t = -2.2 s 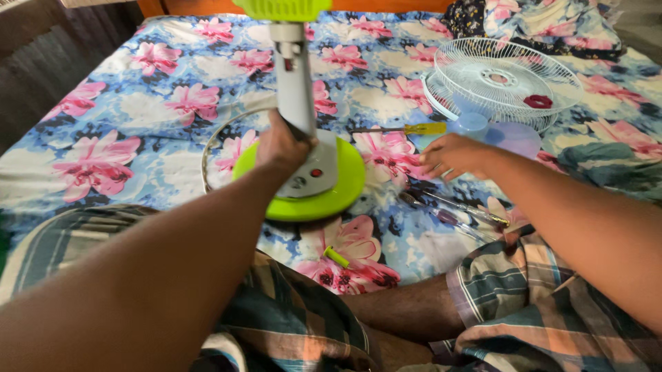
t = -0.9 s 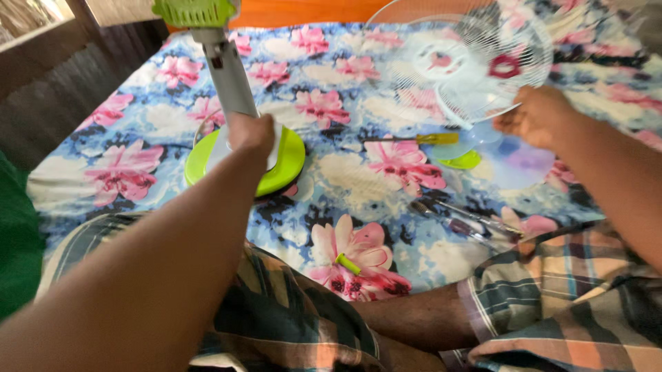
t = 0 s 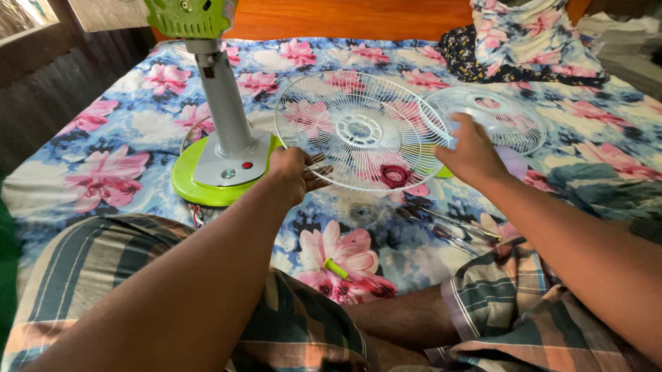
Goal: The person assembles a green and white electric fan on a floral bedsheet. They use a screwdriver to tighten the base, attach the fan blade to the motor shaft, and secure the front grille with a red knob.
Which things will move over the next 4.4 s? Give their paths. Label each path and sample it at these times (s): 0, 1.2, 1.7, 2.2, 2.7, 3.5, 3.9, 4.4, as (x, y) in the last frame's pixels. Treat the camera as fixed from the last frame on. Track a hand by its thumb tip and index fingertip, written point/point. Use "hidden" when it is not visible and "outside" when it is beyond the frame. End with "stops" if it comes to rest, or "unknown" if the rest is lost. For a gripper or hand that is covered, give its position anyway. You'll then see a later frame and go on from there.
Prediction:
white rear grille with slotted hub: (358, 129) (299, 109) (315, 116) stops
white front grille with ring hub: (486, 114) (486, 114) (478, 109) (471, 110) (433, 122) (328, 155) (341, 132) (348, 118)
dark red ring nut: (394, 175) (375, 242) stops
round green centre cap: (445, 169) (445, 169) (445, 169) (445, 169) (445, 169) (445, 169) (446, 166) (357, 201)
translucent blue fan blade: (502, 162) (502, 162) (502, 162) (463, 134) (444, 145) stops
left hand: (307, 159)/(304, 153) (275, 115)/(278, 129) (334, 139)/(330, 149) (332, 146)/(331, 156) (324, 129)/(327, 139) (268, 154)/(262, 154) (268, 143)/(269, 143) (272, 140)/(283, 141)
right hand: (434, 152)/(452, 125) (505, 131)/(490, 140) (546, 128)/(533, 133) (528, 121)/(522, 124) (510, 83)/(510, 76) (404, 184)/(405, 177) (454, 189)/(460, 182) (380, 205)/(376, 199)

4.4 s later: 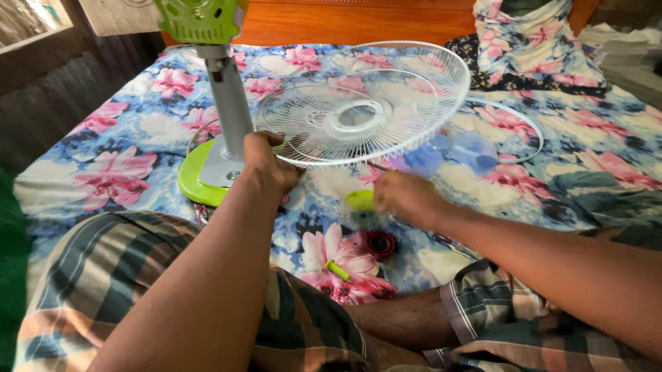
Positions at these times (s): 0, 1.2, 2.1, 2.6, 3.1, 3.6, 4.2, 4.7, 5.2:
white front grille with ring hub: (358, 115) (354, 124) (347, 111) (342, 114) (360, 131) (360, 205) (363, 192) (360, 208) (359, 217)
round green centre cap: (364, 199) (393, 212) (411, 162) (431, 176) (354, 217) stops
left hand: (281, 137)/(292, 138) (278, 138)/(285, 142) (272, 136)/(280, 133) (269, 135)/(277, 131) (281, 139)/(288, 142) (277, 170)/(283, 173) (285, 157)/(286, 161) (281, 172)/(283, 157) (287, 171)/(277, 167)
right hand: (387, 205)/(382, 199) (409, 230)/(401, 214) (431, 163)/(427, 162) (454, 171)/(448, 177) (398, 207)/(390, 198) (439, 164)/(424, 178) (449, 185)/(436, 177) (442, 187)/(441, 190) (440, 207)/(441, 214)

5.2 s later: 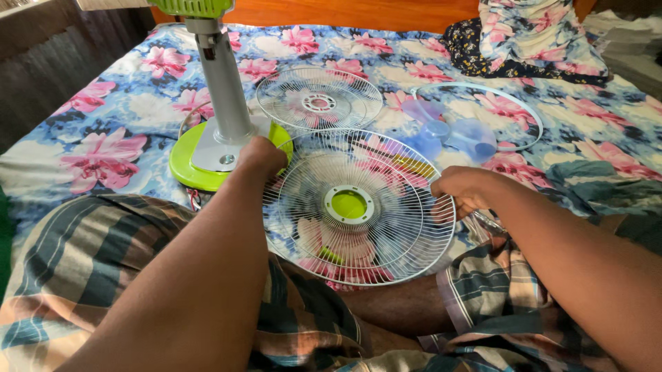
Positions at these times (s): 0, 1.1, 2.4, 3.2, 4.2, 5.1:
left hand: (277, 158)/(266, 155) (324, 231)/(332, 191) (340, 230)/(328, 194) (337, 226)/(324, 196) (334, 229)/(329, 194) (336, 219)/(329, 191)
right hand: (433, 193)/(433, 201) (433, 203)/(433, 208) (428, 180)/(427, 178) (435, 173)/(429, 171) (429, 181)/(426, 176) (379, 189)/(376, 185)

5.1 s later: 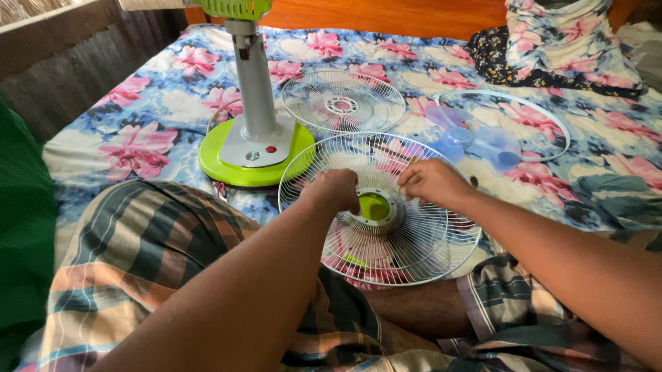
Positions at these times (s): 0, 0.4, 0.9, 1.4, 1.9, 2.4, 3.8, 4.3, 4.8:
slim clear-handled screwdriver: hidden hidden hidden hidden (498, 217) (538, 129) (423, 179) (408, 176) (407, 177)
left hand: (360, 217)/(353, 189) (395, 247)/(383, 221) (394, 249)/(382, 224) (394, 247)/(383, 222) (393, 251)/(394, 203) (395, 248)/(388, 212) (395, 244)/(387, 214) (392, 242)/(385, 210) (391, 243)/(384, 209)
right hand: (403, 190)/(400, 187) (398, 201)/(392, 195) (395, 204)/(391, 197) (391, 200)/(400, 197) (508, 217)/(520, 223) (529, 129)/(530, 135) (432, 180)/(423, 173) (414, 177)/(409, 168) (407, 185)/(403, 164)

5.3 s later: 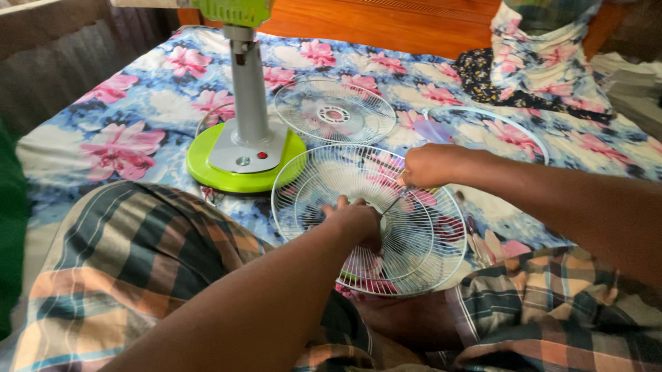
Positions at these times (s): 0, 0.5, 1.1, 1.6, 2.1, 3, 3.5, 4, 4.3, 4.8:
slim clear-handled screwdriver: (398, 196) (393, 197) (489, 182) (468, 208) (495, 177) (491, 169) (430, 184) (425, 199) (422, 194) (402, 194)
left hand: (383, 256)/(379, 223) (381, 258)/(378, 223) (383, 255)/(375, 228) (382, 256)/(373, 228) (387, 208)/(378, 190) (393, 193)/(382, 179) (374, 178)/(373, 183) (353, 194)/(351, 199) (356, 188)/(354, 192) (349, 204)/(345, 208)
right hand: (405, 184)/(426, 183) (398, 192)/(403, 188) (487, 174)/(489, 181) (462, 202)/(462, 208) (507, 174)/(503, 179) (503, 167)/(497, 172) (445, 183)/(439, 186) (428, 196)/(425, 198) (425, 193)/(422, 196) (393, 202)/(396, 203)

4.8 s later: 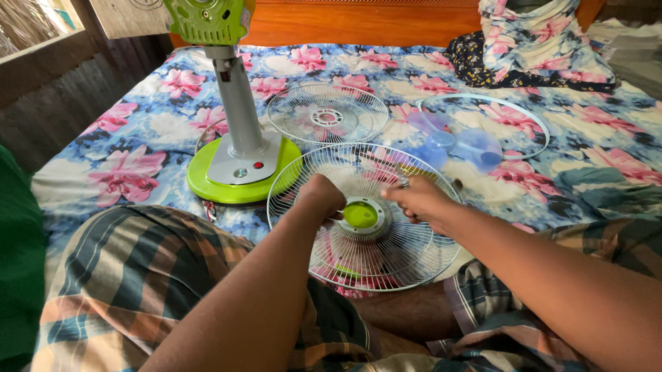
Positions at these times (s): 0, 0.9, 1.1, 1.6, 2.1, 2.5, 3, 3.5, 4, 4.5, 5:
slim clear-handled screwdriver: (393, 187) (356, 201) (361, 198) (353, 201) (344, 209) (344, 206) (342, 207) (377, 178) (384, 183) (371, 190) (368, 191)
left hand: (343, 203)/(339, 207) (333, 233)/(328, 232) (327, 218)/(323, 221) (282, 172)/(278, 177) (290, 175)/(280, 177) (291, 180)/(282, 179) (295, 181)/(282, 178) (321, 167)/(328, 151) (352, 203)/(366, 205) (349, 213)/(360, 214) (350, 220)/(358, 219)
right hand: (385, 196)/(389, 197) (361, 221)/(366, 209) (360, 212)/(365, 209) (357, 225)/(359, 221) (354, 231)/(363, 223) (350, 229)/(360, 225) (352, 229)/(359, 226) (383, 191)/(381, 179) (386, 177)/(391, 163) (368, 186)/(377, 176) (370, 193)/(369, 179)

